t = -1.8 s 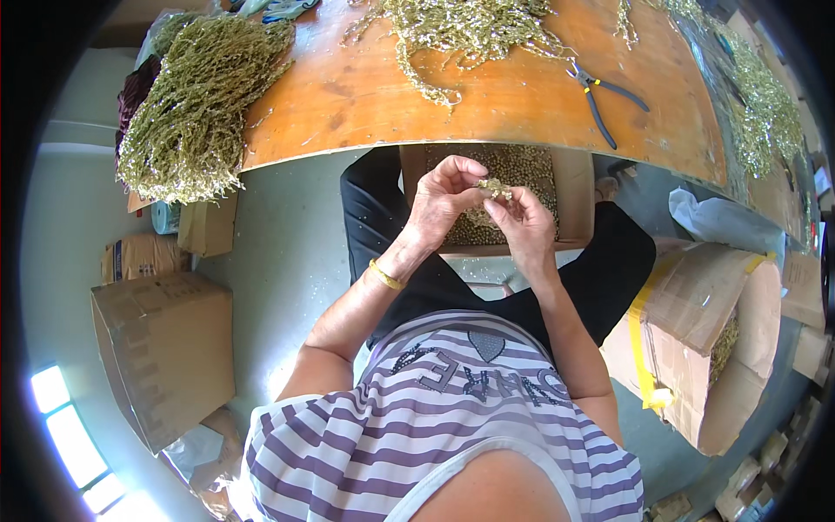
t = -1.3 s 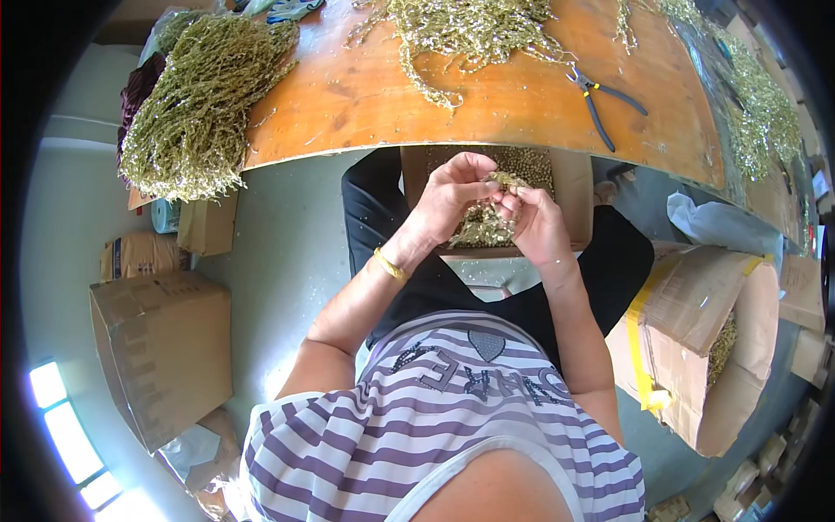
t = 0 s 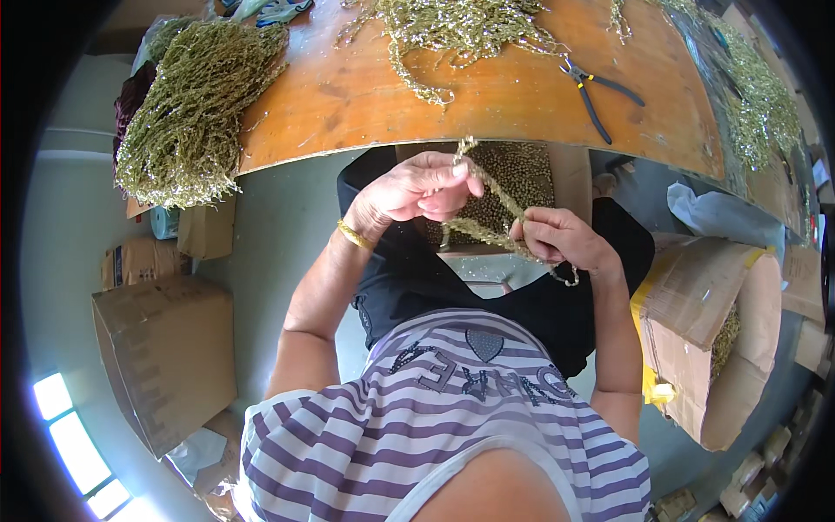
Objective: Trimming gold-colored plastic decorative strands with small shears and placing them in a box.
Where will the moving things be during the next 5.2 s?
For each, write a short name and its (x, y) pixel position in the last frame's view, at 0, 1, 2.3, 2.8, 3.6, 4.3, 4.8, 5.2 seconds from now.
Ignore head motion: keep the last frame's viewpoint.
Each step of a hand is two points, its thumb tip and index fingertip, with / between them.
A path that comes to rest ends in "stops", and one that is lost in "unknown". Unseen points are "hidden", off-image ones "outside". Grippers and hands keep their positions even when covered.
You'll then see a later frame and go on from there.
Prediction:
small shears with black and yellow handles: (592, 87) (592, 87) (592, 87) (601, 87) (471, 258) (495, 231) (504, 229) (510, 248)
small bunch of gold decorative strands: (502, 202) (512, 177) (484, 194) (502, 168) (472, 174) (444, 165) (459, 203) (459, 186)
left hand: (460, 167)/(474, 192) (451, 145)/(477, 167) (459, 155)/(483, 176) (439, 116)/(473, 138) (378, 120)/(418, 135) (334, 100)/(364, 91) (463, 215)/(465, 205) (440, 180)/(452, 178)
right hand: (534, 218)/(520, 230) (532, 206)/(523, 194) (581, 167)/(590, 152) (599, 103)/(616, 80) (484, 291)/(458, 262) (491, 247)/(475, 229) (499, 246)/(483, 230) (507, 269)/(495, 264)

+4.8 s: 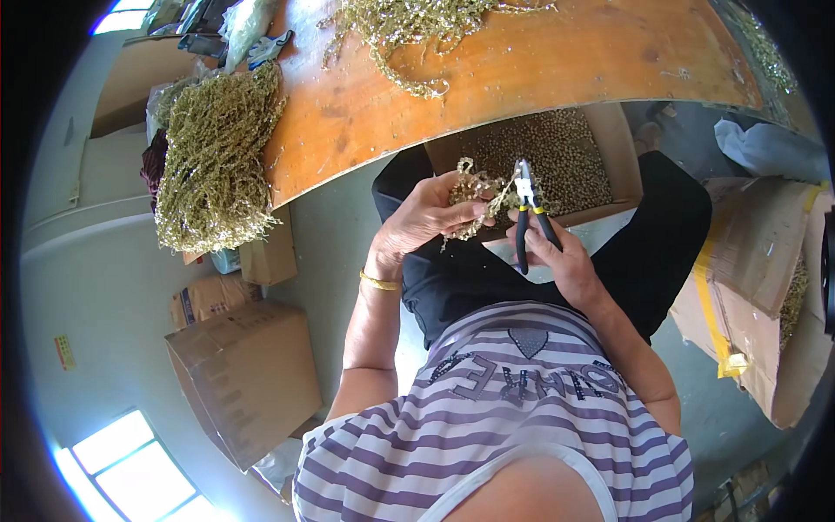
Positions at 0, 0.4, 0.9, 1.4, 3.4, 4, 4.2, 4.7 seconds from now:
small shears with black and yellow handles: (531, 214) (544, 232) (508, 227) (510, 219) (559, 211) (627, 42) stops
small bunch of gold decorative strands: (480, 196) (473, 179) (469, 174) (472, 178) (481, 144) (473, 165) (477, 165) (503, 162)
left hand: (485, 208)/(489, 195) (450, 179)/(466, 172) (454, 179)/(469, 169) (464, 185)/(472, 177) (436, 135)/(462, 129) (459, 151)/(491, 137) (460, 146)/(490, 128) (483, 148)/(516, 144)
right hand: (531, 232)/(515, 216) (547, 254)/(536, 250) (509, 250)/(496, 240) (507, 242)/(501, 227) (563, 234)/(564, 219) (626, 49)/(650, 34) (557, 97)/(568, 81) (506, 174)/(510, 161)

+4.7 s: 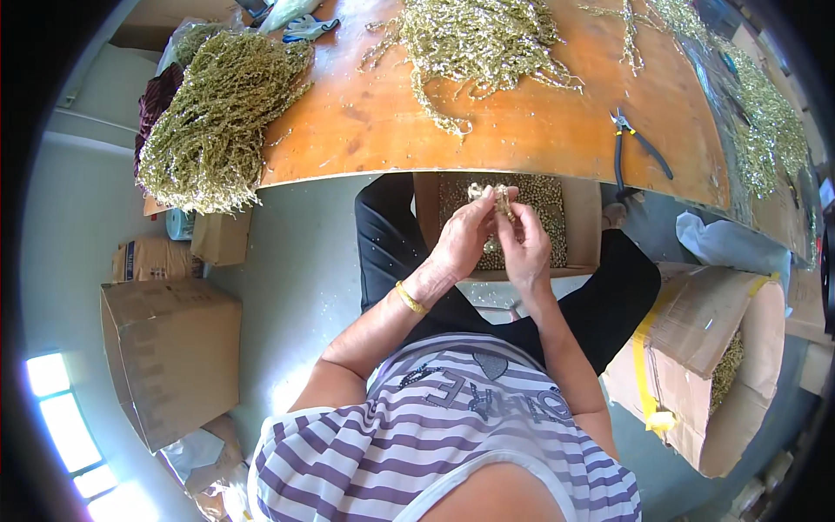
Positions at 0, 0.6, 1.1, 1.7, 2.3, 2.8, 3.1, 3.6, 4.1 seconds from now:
small bunch of gold decorative strands: (497, 209) (503, 214) (514, 194) (534, 240) (530, 243) (550, 247) (556, 227) (554, 228) (549, 232)
left hand: (486, 192)/(512, 196) (491, 205)/(492, 206) (469, 199)/(473, 202) (503, 239)/(513, 193) (498, 252)/(508, 244) (545, 244)/(552, 251) (540, 230)/(546, 234) (536, 233)/(543, 239) (537, 240)/(546, 236)
right hand: (497, 219)/(502, 209) (499, 223)/(502, 215) (546, 200)/(534, 204) (533, 227)/(521, 239) (570, 239)/(553, 236) (564, 229)/(552, 224) (594, 236)/(582, 234) (564, 228)/(562, 222) (557, 230)/(563, 214)

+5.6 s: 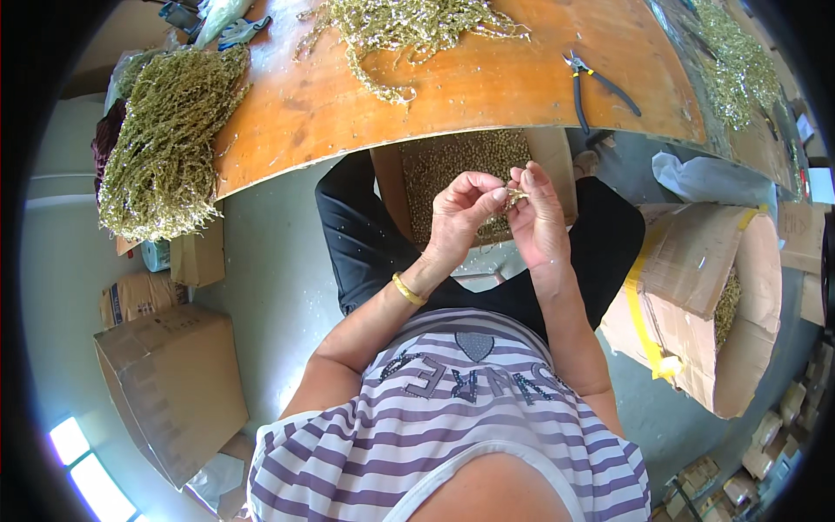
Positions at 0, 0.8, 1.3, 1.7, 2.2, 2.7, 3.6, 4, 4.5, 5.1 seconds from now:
small bunch of gold decorative strands: (513, 197) (507, 195) (482, 177) (421, 169) (408, 215) (354, 248) (470, 202) (483, 192) (496, 204) (453, 192)
left hand: (497, 191)/(496, 185) (501, 197)/(506, 194) (475, 148)/(488, 154) (286, 75)/(299, 72) (244, 164)/(255, 148) (238, 216)/(252, 193) (462, 175)/(473, 179) (483, 190)/(490, 196) (499, 206)/(511, 209) (418, 106)/(442, 104)
right hand: (530, 178)/(530, 164) (523, 175)/(522, 165) (494, 183)/(475, 160) (491, 230)/(478, 230) (535, 195)/(529, 187) (599, 206)/(602, 192) (501, 252)/(495, 255) (526, 204)/(529, 188) (512, 184)/(507, 177) (466, 240)/(446, 240)

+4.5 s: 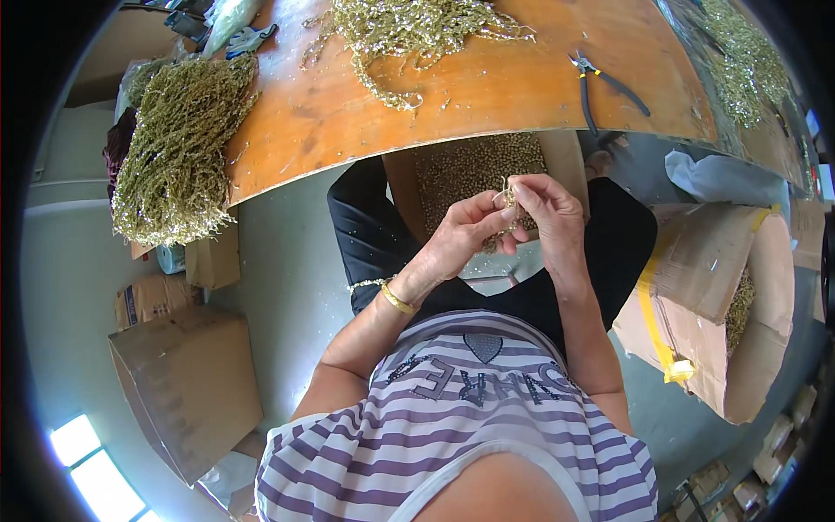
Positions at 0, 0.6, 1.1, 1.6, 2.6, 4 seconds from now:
small bunch of gold decorative strands: (505, 209) (461, 197) (405, 174) (387, 157) (349, 155) (392, 171)
left hand: (508, 211)/(520, 213) (423, 112)/(448, 109) (272, 65)/(292, 54) (223, 45)/(241, 31) (127, 84)/(137, 72) (154, 162)/(161, 147)
right hand: (520, 188)/(516, 181) (476, 244)/(457, 244) (493, 248)/(468, 250) (500, 246)/(477, 257) (538, 241)/(524, 248) (691, 231)/(686, 219)

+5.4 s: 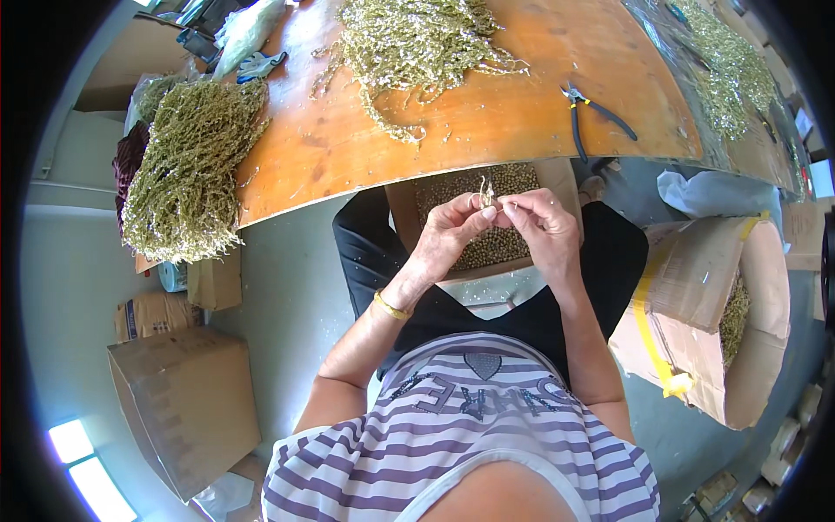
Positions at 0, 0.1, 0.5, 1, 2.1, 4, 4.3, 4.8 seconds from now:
small bunch of gold decorative strands: (488, 201) (488, 204) (504, 215) (474, 205) (406, 164) (579, 9) stops
left hand: (489, 213)/(497, 213) (490, 217)/(499, 218) (503, 224)/(515, 228) (460, 163)/(480, 171) (290, 28)/(311, 21) (608, 100)/(626, 73) (443, 271)/(449, 256) (400, 155)/(401, 137)
right hand: (511, 209)/(506, 200) (506, 211)/(502, 201) (518, 185)/(514, 175) (506, 206)/(463, 216) (483, 242)/(466, 240) (497, 244)/(490, 238) (590, 130)/(612, 107) (584, 139)/(611, 113)

